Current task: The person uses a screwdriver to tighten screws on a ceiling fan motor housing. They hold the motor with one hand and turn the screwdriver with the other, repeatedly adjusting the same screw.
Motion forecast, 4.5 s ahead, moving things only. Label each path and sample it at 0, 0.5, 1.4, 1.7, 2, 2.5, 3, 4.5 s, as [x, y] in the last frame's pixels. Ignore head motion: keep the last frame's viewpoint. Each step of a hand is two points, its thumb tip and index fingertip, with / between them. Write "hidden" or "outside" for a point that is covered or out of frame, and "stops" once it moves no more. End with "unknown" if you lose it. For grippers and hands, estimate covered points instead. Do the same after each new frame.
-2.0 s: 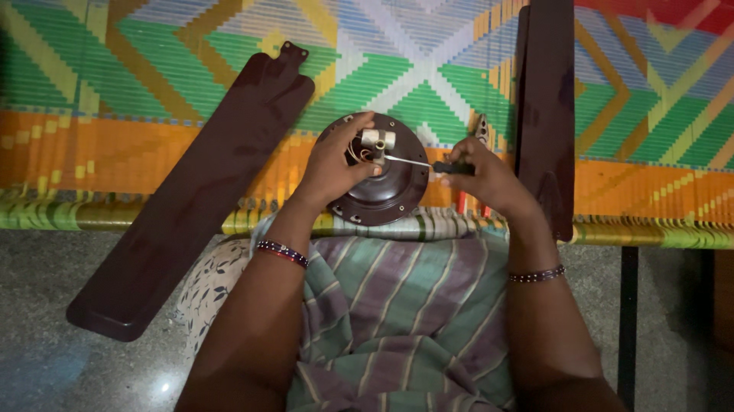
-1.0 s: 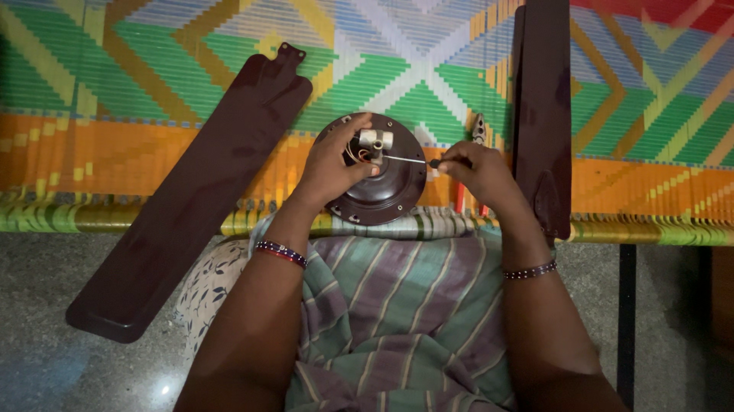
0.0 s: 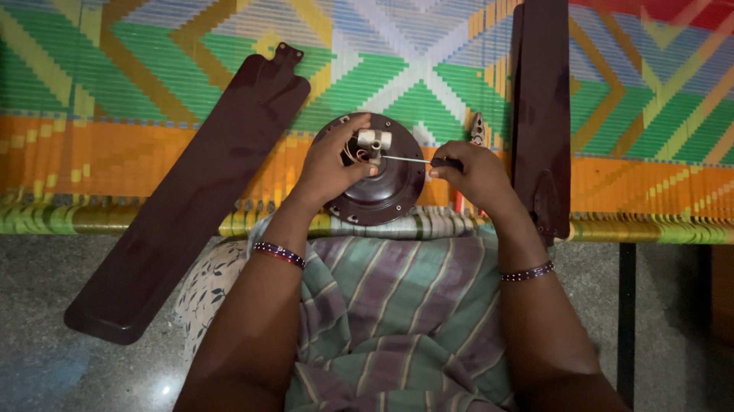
left hand: [374, 173]/[367, 115] [374, 173]/[367, 116] [372, 172]/[368, 119] [372, 173]/[367, 120] [370, 172]/[368, 123] [371, 172]/[371, 126] [369, 175]/[373, 125] [348, 172]/[311, 142]
right hand: [430, 173]/[438, 163] [429, 164]/[431, 153] [428, 179]/[435, 162] [434, 164]/[439, 156] [430, 165]/[438, 155] [426, 167]/[431, 168] [420, 176]/[427, 167] [425, 182]/[426, 180]

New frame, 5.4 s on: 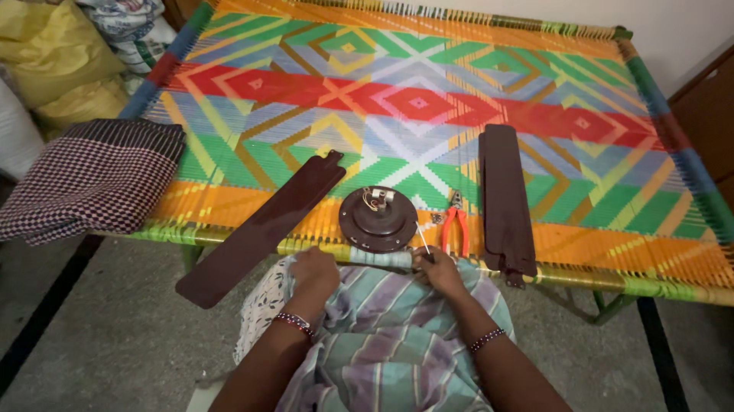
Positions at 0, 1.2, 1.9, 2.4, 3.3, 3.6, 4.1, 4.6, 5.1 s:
round dark brown fan motor: [377, 220] [377, 220] [377, 220] [377, 220] [388, 224] [388, 225] [394, 241] [396, 236] [390, 226]
black-handled screwdriver: [428, 251] [429, 253] [442, 263] [441, 259] [442, 249] [448, 247] [450, 252] stops
left hand: [331, 267]/[323, 261] [334, 228]/[331, 217] [353, 258]/[348, 253] [357, 266]/[348, 260] [366, 245]/[358, 238] [367, 246]/[364, 238] [361, 252]/[364, 248] [357, 250]/[357, 242] [381, 247]/[380, 230]
right hand: [418, 258]/[416, 255] [418, 259]/[417, 256] [432, 266]/[440, 261] [434, 264]/[440, 259] [431, 250]/[432, 243] [434, 251]/[431, 245] [436, 256]/[433, 255] [436, 258]/[438, 249] [436, 258]/[440, 251]

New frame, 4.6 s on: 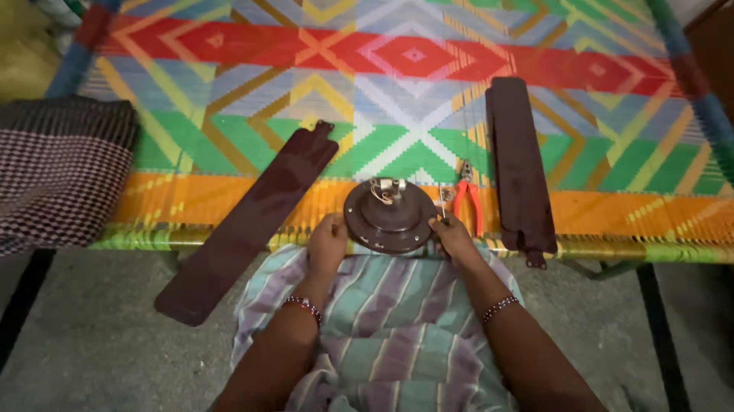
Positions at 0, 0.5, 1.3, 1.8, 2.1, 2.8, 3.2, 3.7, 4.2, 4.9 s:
round dark brown fan motor: [390, 215] [384, 208] [369, 189] [370, 197] [371, 199] [374, 199] [374, 196] [373, 198] [371, 192] [373, 187]
black-handled screwdriver: [444, 214] [443, 214] [407, 220] [405, 225] [403, 225] [403, 223] [404, 223] [416, 234] [418, 227] [414, 220]
left hand: [344, 221]/[343, 212] [371, 219]/[368, 200] [381, 210]/[376, 175] [384, 207]/[381, 169] [388, 217]/[390, 176] [391, 219]/[389, 186] [394, 217]/[390, 184] [397, 216]/[391, 186] [395, 218]/[394, 179] [387, 203]/[395, 178]
right hand: [431, 221]/[431, 209] [430, 221]/[433, 211] [413, 246]/[413, 220] [410, 247]/[408, 222] [409, 248]/[407, 222] [408, 245]/[406, 219] [410, 245]/[408, 221] [419, 242]/[414, 228] [418, 243]/[420, 220] [420, 240]/[419, 221]

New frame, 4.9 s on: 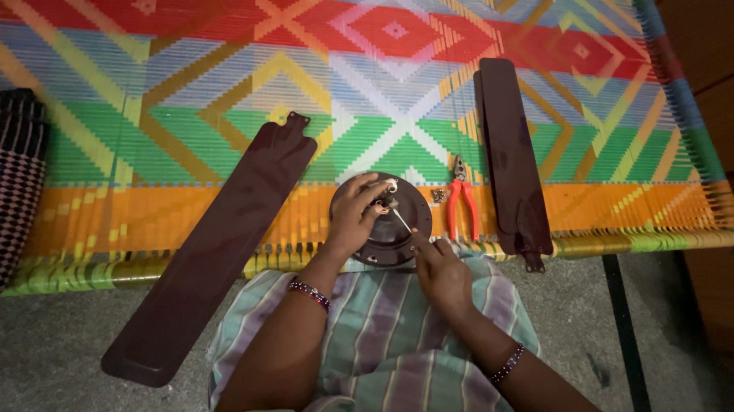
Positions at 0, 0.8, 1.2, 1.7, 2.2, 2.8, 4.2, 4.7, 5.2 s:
left hand: [378, 210]/[387, 182] [382, 205]/[392, 181] [381, 207]/[391, 185] [388, 226]/[385, 177] [388, 220]/[389, 179] stops

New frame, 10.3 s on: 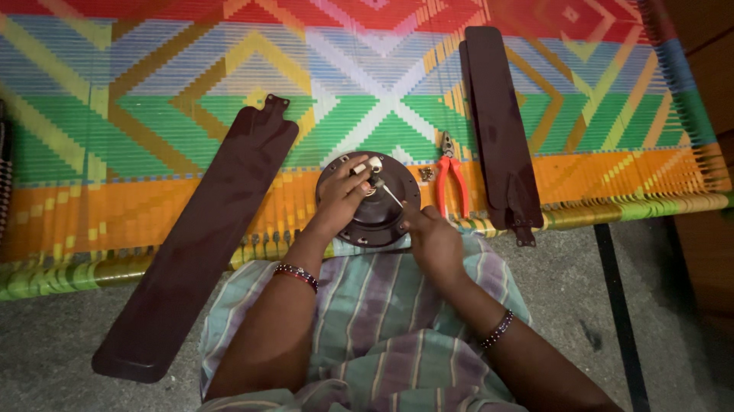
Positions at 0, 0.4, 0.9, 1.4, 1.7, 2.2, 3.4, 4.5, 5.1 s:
round dark brown fan motor: [368, 199] [368, 199] [371, 198] [369, 198] [371, 197] [383, 202] [391, 240] [389, 248] [390, 252]
black-handled screwdriver: [405, 211] [410, 218] [408, 216] [422, 212] [425, 200] [440, 204] [452, 239] [439, 252] [447, 250]
left hand: [367, 186]/[371, 171] [367, 192]/[370, 163] [358, 177]/[351, 146] [351, 174]/[340, 143] [328, 190]/[320, 181] [337, 189]/[343, 188] [338, 232]/[338, 227] [392, 219]/[397, 212] [380, 213]/[388, 201]
right hand: [407, 225]/[404, 206] [412, 224]/[407, 212] [414, 232]/[410, 212] [422, 225]/[426, 214] [416, 205]/[420, 201] [434, 204]/[433, 214] [442, 245]/[438, 248] [427, 265]/[422, 243] [447, 268]/[446, 253]

